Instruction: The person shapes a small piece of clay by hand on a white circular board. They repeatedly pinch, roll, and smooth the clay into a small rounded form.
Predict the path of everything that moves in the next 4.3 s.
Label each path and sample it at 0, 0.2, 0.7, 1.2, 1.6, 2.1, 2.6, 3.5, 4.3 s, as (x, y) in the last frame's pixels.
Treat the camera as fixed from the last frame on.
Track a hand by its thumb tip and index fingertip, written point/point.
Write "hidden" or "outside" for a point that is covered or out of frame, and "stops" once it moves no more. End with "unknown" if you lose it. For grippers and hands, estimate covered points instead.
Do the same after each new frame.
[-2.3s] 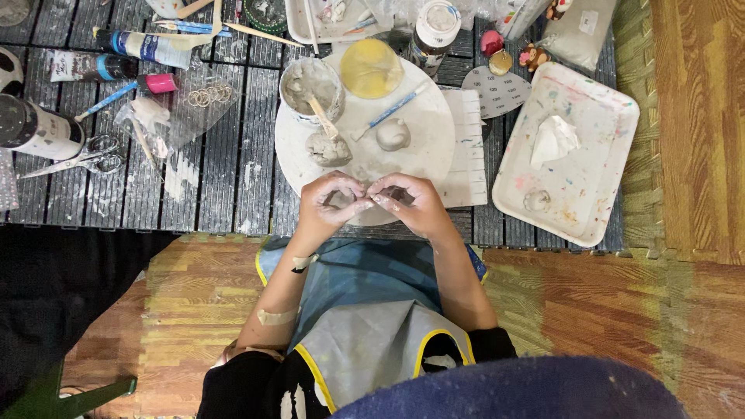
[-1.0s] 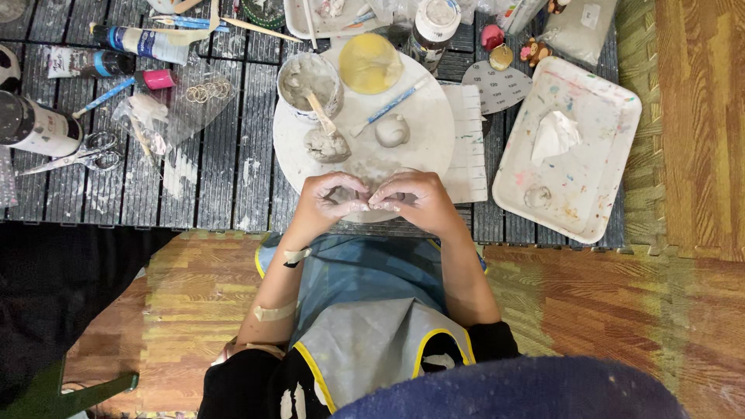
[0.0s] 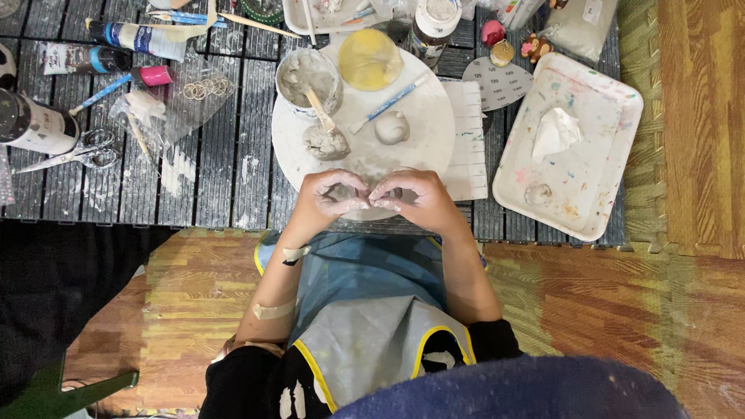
small piece of clay: (368, 196) (369, 194) (370, 191) (363, 190) (351, 175) (357, 174) hidden hidden hidden
left hand: (366, 204)/(361, 190) (364, 198)/(362, 187) (364, 194)/(360, 183) (367, 193)/(359, 181) (347, 178)/(345, 166) (356, 178)/(352, 165) (371, 159)/(368, 147) (366, 161)/(364, 149) (330, 171)/(312, 137)
right hand: (379, 201)/(377, 193) (380, 198)/(376, 190) (376, 197)/(376, 181) (405, 168)/(402, 161) (397, 127)/(394, 118) (388, 129)/(385, 120) (392, 126)/(395, 121) (394, 129)/(387, 120) (347, 144)/(345, 134)

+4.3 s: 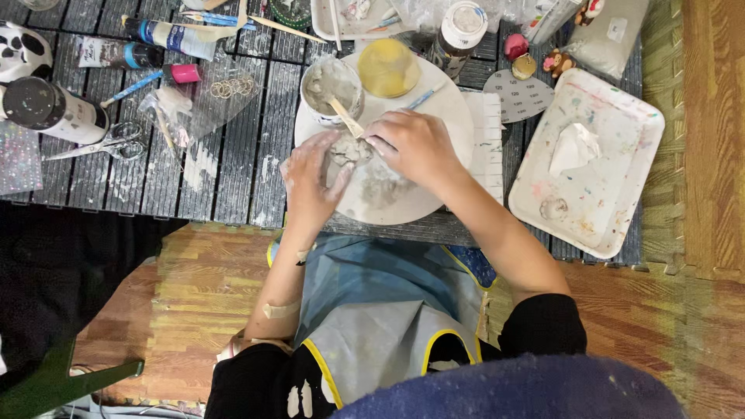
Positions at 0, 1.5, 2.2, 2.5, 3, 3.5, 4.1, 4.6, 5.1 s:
small piece of clay: hidden (369, 173) (384, 175) (385, 176) (383, 178) (392, 169) (394, 163) (391, 169) (394, 170)
left hand: (351, 168)/(336, 134) (367, 185)/(363, 177) (350, 166)/(344, 163) (336, 166)/(334, 156) (335, 161)/(332, 151) (325, 164)/(324, 159) (388, 173)/(382, 158) (390, 180)/(386, 166) (392, 181)/(390, 165)
right hand: (370, 142)/(368, 132) (382, 182)/(375, 172) (386, 180)/(386, 169) (387, 180)/(389, 172) (385, 183)/(390, 177) (394, 175)/(393, 163) (401, 166)/(395, 158) (402, 168)/(399, 162) (397, 171)/(402, 167)

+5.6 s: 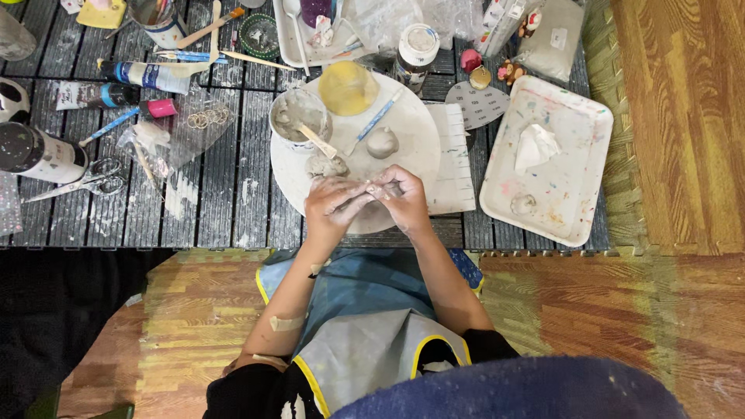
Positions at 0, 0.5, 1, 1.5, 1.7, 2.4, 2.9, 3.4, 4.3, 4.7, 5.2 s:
small piece of clay: (369, 187) (373, 183) (377, 179) (379, 175) (379, 176) (379, 177) (361, 191) (340, 179) (359, 185) (360, 182) (365, 182)
left hand: (371, 198)/(367, 185) (369, 194)/(364, 190) (305, 182)/(301, 181) (309, 181)/(305, 179) (317, 184)/(310, 181) (314, 179)/(312, 165) (299, 194)/(298, 190) (335, 179)/(330, 165) (355, 193)/(349, 185) (354, 194)/(344, 183) (356, 192)/(339, 196)
right hand: (372, 189)/(380, 186) (377, 181)/(377, 177) (379, 180)/(379, 173) (384, 177)/(381, 171) (385, 178)/(382, 171) (386, 179)/(382, 173) (365, 190)/(365, 178) (350, 187)/(345, 169) (368, 181)/(364, 175) stops

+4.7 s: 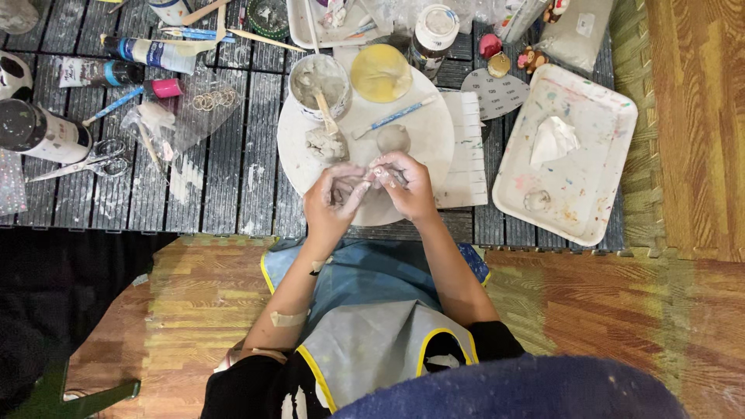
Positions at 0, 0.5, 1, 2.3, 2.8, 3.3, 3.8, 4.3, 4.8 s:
small piece of clay: (370, 173) (375, 174) (384, 168) (406, 150) (369, 184) (346, 197) (264, 190) (264, 199) (288, 202)
rough lump of gray clay: (327, 144) (327, 144) (327, 144) (346, 165) (341, 174) (329, 175) (335, 176) (340, 178) (346, 179)
left hand: (364, 185)/(354, 174) (366, 184)/(349, 187) (365, 193)/(355, 195) (361, 165)/(353, 162) (345, 196)/(336, 174) (338, 212)/(336, 200) (266, 192)/(257, 190) (264, 199)/(256, 198) (289, 204)/(280, 199)
right hand: (379, 172)/(376, 166) (380, 173)/(378, 168) (386, 170)/(385, 162) (408, 149)/(407, 143) (373, 190)/(382, 177) (355, 198)/(360, 184) (316, 191)/(299, 180) (324, 184)/(330, 176) (332, 183)/(353, 183)

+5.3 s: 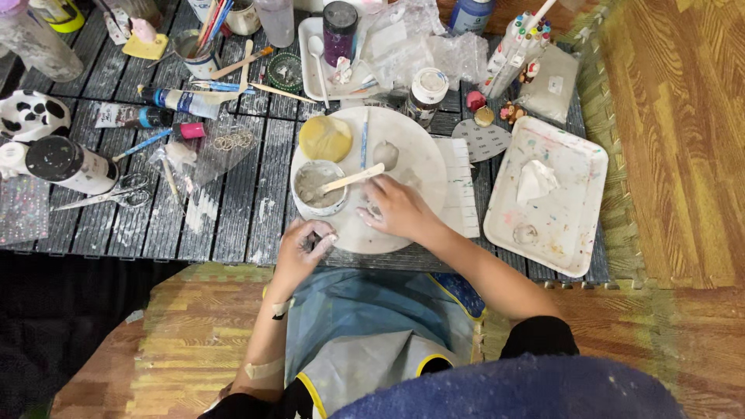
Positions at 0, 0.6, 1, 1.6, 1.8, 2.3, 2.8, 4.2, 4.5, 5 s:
small piece of clay: (333, 235) hidden hidden hidden hidden (369, 219) (391, 210) (385, 230) stops
rough lump of gray clay: (369, 207) (370, 224) (364, 231) (342, 197) (340, 164) stops
left hand: (334, 239)/(330, 233) (333, 226)/(327, 225) (303, 212)/(301, 214) (278, 218)/(277, 214) (294, 221)/(293, 219) (368, 220)/(356, 216) (387, 214)/(381, 198) (385, 233)/(380, 223) stops
right hand: (360, 212)/(367, 191) (350, 226)/(358, 212) (368, 245)/(353, 227) (327, 219)/(324, 202) (351, 228)/(343, 215) (427, 196)/(431, 190) (397, 218)/(397, 203) (392, 234)/(389, 224) (395, 229)/(391, 223) (393, 235)/(392, 226)

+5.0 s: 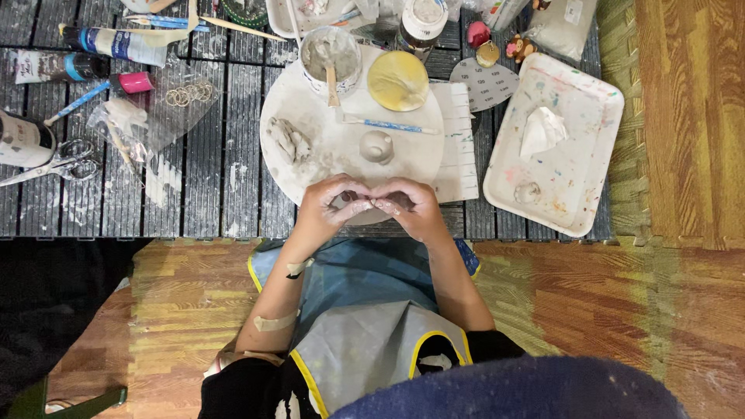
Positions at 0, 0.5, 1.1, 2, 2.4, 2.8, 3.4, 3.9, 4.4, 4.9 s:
small piece of clay: (371, 200) (377, 205) (377, 208) (429, 162) (440, 157) (441, 161) hidden hidden hidden hidden
dark jar with white lid: (420, 28) (420, 28) (420, 28) (420, 28) (433, 62) (446, 51) (467, 74) (460, 36) (442, 53) (442, 53)
left hand: (370, 205)/(365, 192) (374, 212)/(373, 197) (372, 213)/(370, 200) (443, 100)/(440, 79) (434, 62)/(450, 5) (432, 56)/(459, 15) (447, 88)/(510, 26) (443, 57)/outside (439, 57)/(464, 20) outside
right hand: (378, 204)/(377, 194) (381, 209)/(382, 203) (383, 215)/(383, 207) (433, 161)/(433, 157) (438, 160)/(439, 151) (439, 161)/(442, 153) (472, 144)/(456, 155) (429, 162)/(431, 157) (424, 175)/(426, 166) (429, 176)/(430, 160)

